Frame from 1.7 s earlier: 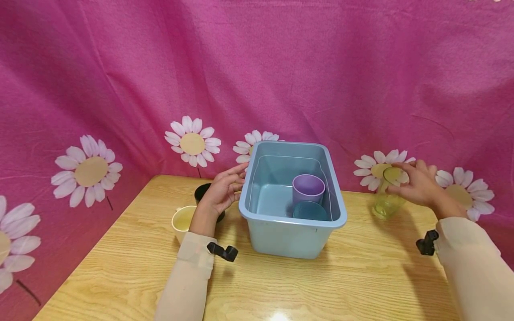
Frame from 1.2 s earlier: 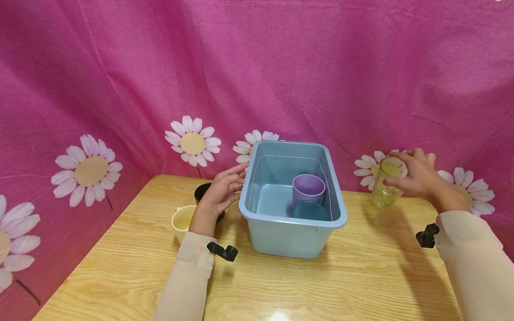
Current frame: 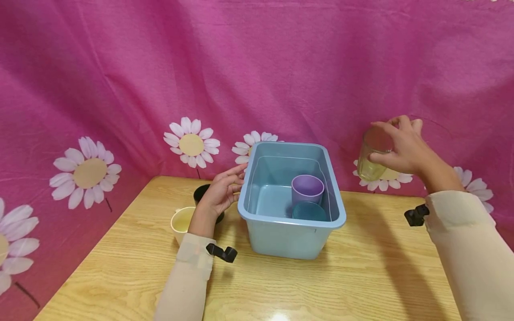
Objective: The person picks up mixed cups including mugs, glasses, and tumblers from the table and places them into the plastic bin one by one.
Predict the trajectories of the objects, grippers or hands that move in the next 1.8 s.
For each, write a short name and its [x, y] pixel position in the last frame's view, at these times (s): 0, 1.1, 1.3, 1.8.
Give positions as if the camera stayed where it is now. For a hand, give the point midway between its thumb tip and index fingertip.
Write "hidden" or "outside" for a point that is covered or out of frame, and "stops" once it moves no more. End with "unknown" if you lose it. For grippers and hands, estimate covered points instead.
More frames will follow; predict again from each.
translucent green glass: [374, 154] [352, 136] [347, 133] [333, 132]
right hand: [369, 142] [346, 124] [341, 121] [327, 123]

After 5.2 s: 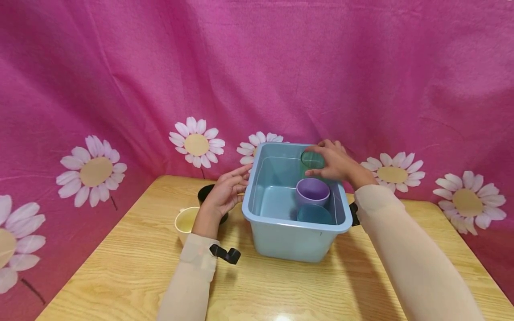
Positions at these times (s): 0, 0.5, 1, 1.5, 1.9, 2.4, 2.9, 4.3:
right hand: [307, 163] [306, 167] [306, 171] [306, 173] [307, 174] [308, 172] [310, 167] [329, 155]

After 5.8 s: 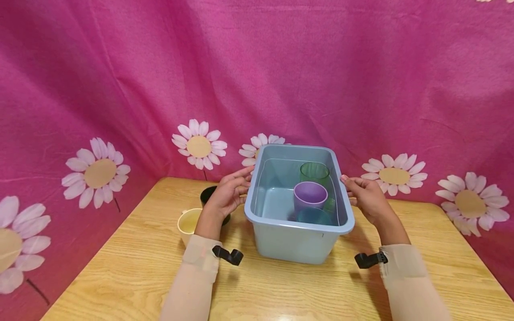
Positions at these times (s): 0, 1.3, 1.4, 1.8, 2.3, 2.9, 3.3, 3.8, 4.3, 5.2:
pale yellow mug: [189, 225] [189, 225] [189, 225] [189, 225] [189, 225] [189, 225] [189, 225] [189, 225] [202, 233] [201, 235]
left hand: [255, 173] [255, 172] [255, 172] [246, 173] [232, 188] [215, 214] [215, 221] [214, 221] [212, 222] [210, 225]

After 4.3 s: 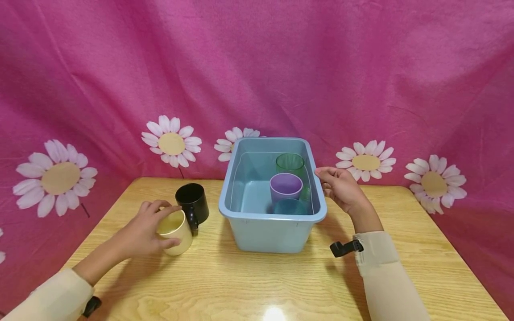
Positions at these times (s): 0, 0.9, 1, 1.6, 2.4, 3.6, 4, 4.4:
pale yellow mug: [175, 233] [174, 234] [174, 235] [171, 234] [167, 227] [178, 192] [188, 178] [200, 166]
left hand: [187, 221] [185, 224] [185, 226] [184, 226] [182, 219] [191, 186] [198, 171] [210, 160]

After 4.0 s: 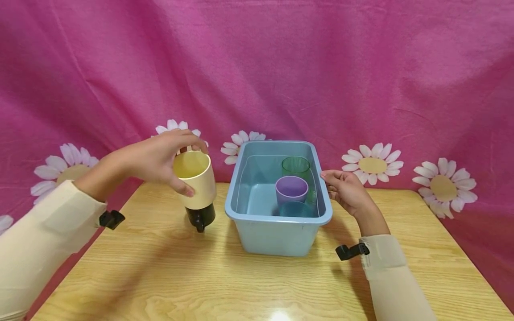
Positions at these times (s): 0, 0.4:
pale yellow mug: [195, 179] [207, 168]
left hand: [205, 173] [217, 163]

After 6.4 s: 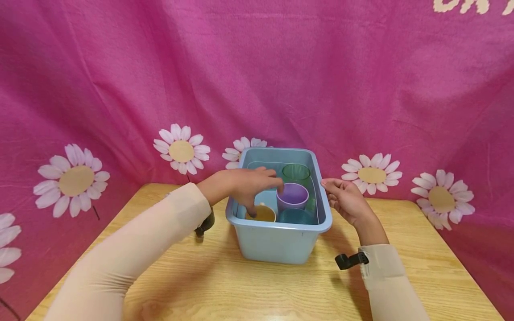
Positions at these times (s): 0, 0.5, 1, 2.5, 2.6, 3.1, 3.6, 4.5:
black mug: [199, 196] [199, 196] [199, 196] [200, 210] [200, 211] [201, 211] [200, 207] [198, 186]
left hand: [271, 203] [254, 182] [223, 177] [204, 205] [204, 206] [203, 206] [201, 202] [197, 185]

